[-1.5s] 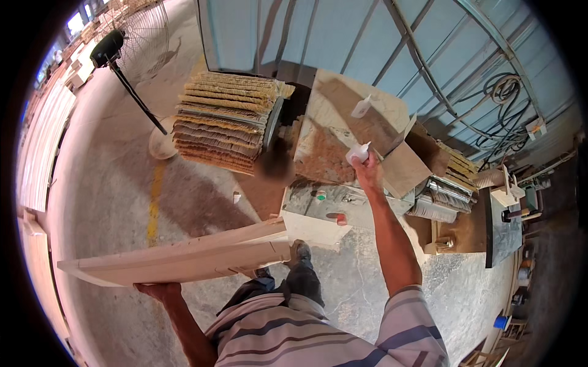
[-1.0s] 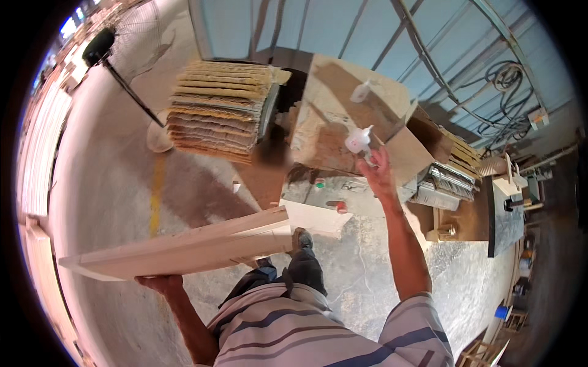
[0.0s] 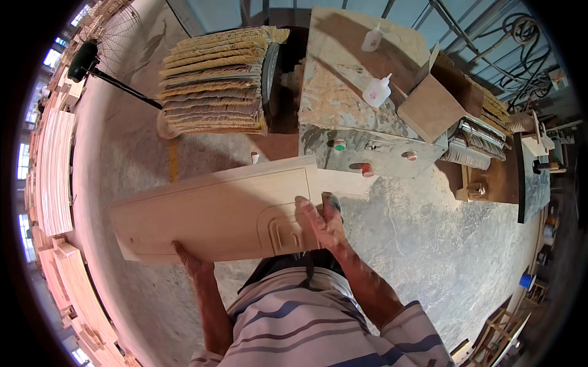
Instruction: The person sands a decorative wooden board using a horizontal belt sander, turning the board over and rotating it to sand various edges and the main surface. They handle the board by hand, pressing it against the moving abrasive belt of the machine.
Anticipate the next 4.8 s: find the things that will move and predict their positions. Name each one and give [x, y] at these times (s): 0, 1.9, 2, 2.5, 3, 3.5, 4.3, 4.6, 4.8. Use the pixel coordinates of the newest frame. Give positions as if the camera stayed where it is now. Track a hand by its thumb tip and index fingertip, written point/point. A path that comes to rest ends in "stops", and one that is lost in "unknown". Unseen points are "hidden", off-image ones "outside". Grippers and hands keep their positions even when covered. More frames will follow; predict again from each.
carved wooden board: [221, 213] [163, 224] [164, 227] [182, 226] [183, 225] [179, 237] [212, 350] outside outside
left hand: [174, 242]/[185, 229] [116, 255]/[125, 230] [118, 257]/[126, 230] [136, 254]/[143, 228] [131, 251]/[138, 221] [117, 246]/[131, 227] outside outside outside
right hand: [307, 207]/[309, 200] [268, 233]/[278, 212] [269, 237]/[280, 213] [285, 242]/[296, 212] [285, 237]/[298, 209] [289, 234]/[292, 213] [253, 263]/[239, 249] [255, 330]/[233, 322] [263, 352]/[246, 349]

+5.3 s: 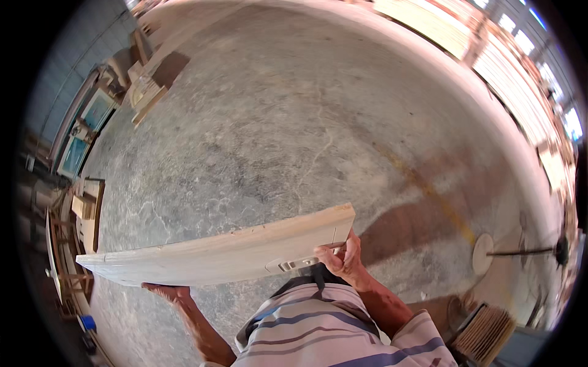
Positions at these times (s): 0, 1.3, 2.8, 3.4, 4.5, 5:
carved wooden board: [221, 255] [107, 202] [76, 150] [74, 134] [73, 118] [77, 117]
left hand: [141, 286]/[149, 260] [97, 248]/[101, 236] [65, 182]/[70, 180] [65, 159]/[70, 157] [67, 137]/[70, 139] [69, 135]/[72, 134]
right hand: [314, 249]/[328, 232] [142, 130]/[148, 128] [89, 121]/[88, 121] [87, 106]/[88, 107] [81, 96]/[83, 96] [86, 100]/[89, 97]

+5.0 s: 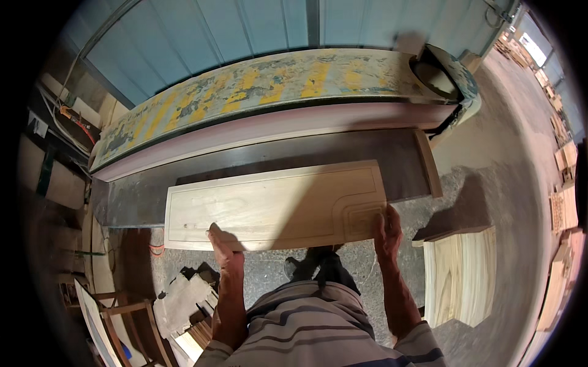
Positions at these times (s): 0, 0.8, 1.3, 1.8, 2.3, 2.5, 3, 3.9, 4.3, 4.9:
carved wooden board: [277, 209] [278, 191] [280, 176] [261, 180] [287, 178] [290, 176] [292, 176] [280, 178] [273, 180] [250, 213]
left hand: [207, 235]/[214, 224] [192, 227]/[182, 235] [193, 206]/[183, 212] [167, 211]/[162, 215] [197, 214]/[186, 217] [200, 212]/[187, 216] [188, 211]/[180, 215] [189, 212]/[180, 215] [181, 212]/[172, 216] [156, 240]/[161, 246]
right hand: [379, 218]/[386, 207] [394, 183]/[398, 180] [397, 166]/[394, 168] [356, 174]/[359, 173] [406, 167]/[403, 170] [410, 167]/[405, 168] [398, 169]/[393, 171] [397, 167]/[391, 169] [384, 168]/[387, 166] [348, 190]/[356, 181]

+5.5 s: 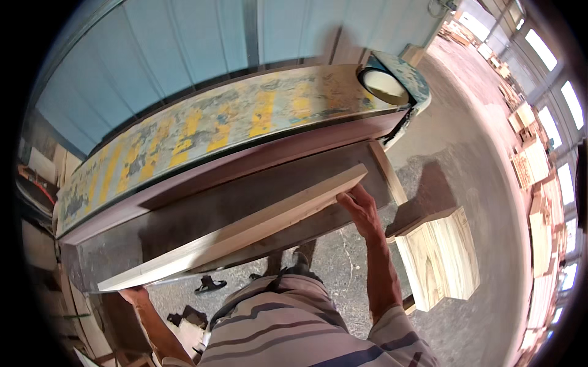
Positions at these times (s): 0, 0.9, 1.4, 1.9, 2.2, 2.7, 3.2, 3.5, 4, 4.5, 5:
carved wooden board: [234, 237] [231, 236] [215, 241] [242, 231] [249, 228] [253, 228] [273, 255] [274, 256] [266, 246] [260, 232] [244, 231]
left hand: [118, 279]/[120, 271] [123, 276]/[128, 268] [121, 283]/[126, 269] [111, 277]/[113, 271] [103, 273]/[108, 270] [101, 280]/[106, 274] [134, 306]/[117, 304] [143, 309]/[125, 307] [157, 304]/[149, 296] [155, 290]/[160, 288] [165, 280]/[160, 282]
right hand: [343, 196]/[341, 185] [347, 192]/[345, 179] [362, 187]/[361, 173] [350, 192]/[348, 180] [347, 194]/[345, 182] [360, 178]/[359, 174] [399, 221]/[374, 207] [404, 230]/[375, 215] [394, 227]/[370, 222] [370, 206]/[363, 207] [364, 193]/[355, 198]

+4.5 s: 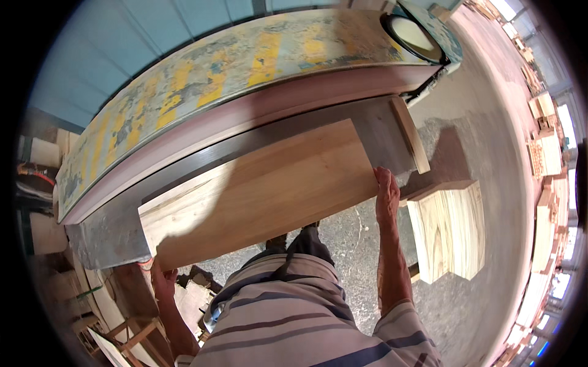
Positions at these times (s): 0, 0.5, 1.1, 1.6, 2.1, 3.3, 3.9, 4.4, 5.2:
carved wooden board: [262, 195] [244, 194] [243, 175] [242, 175] [259, 171] [253, 171] [256, 170] [242, 177] [230, 212]
left hand: [156, 261]/[160, 258] [164, 249]/[160, 251] [164, 226]/[156, 231] [148, 234]/[144, 236] [169, 228]/[162, 230] [159, 234]/[154, 237] [167, 230]/[162, 232] [155, 233]/[151, 235] [141, 256]/[145, 254]
right hand: [388, 171]/[379, 170] [382, 155]/[371, 159] [383, 136]/[370, 143] [359, 148]/[351, 149] [394, 135]/[382, 139] [381, 142]/[370, 146] [390, 134]/[378, 139] [374, 139]/[361, 145] [328, 165]/[335, 161]

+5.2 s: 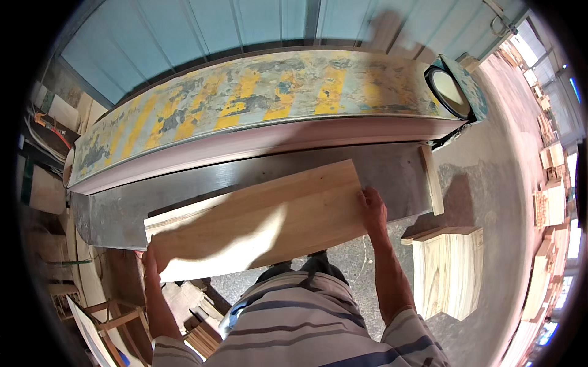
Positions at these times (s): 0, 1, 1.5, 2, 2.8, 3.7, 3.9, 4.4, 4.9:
carved wooden board: [257, 223] [280, 204] [270, 205] [260, 201] [282, 207] [283, 205] [285, 197] [284, 191] [254, 190]
left hand: [150, 246]/[154, 244] [131, 221]/[136, 211] [144, 227]/[147, 219] [143, 231]/[152, 221] [173, 224]/[171, 230] [178, 243]/[171, 244] [180, 231]/[173, 234] [179, 226]/[172, 228] [147, 223]/[142, 227]
right hand: [359, 195]/[364, 193] [406, 193]/[403, 180] [401, 197]/[400, 185] [393, 196]/[392, 185] [392, 203]/[396, 209] [400, 196]/[396, 194] [403, 188]/[397, 189] [406, 184]/[397, 185] [352, 191]/[352, 189]

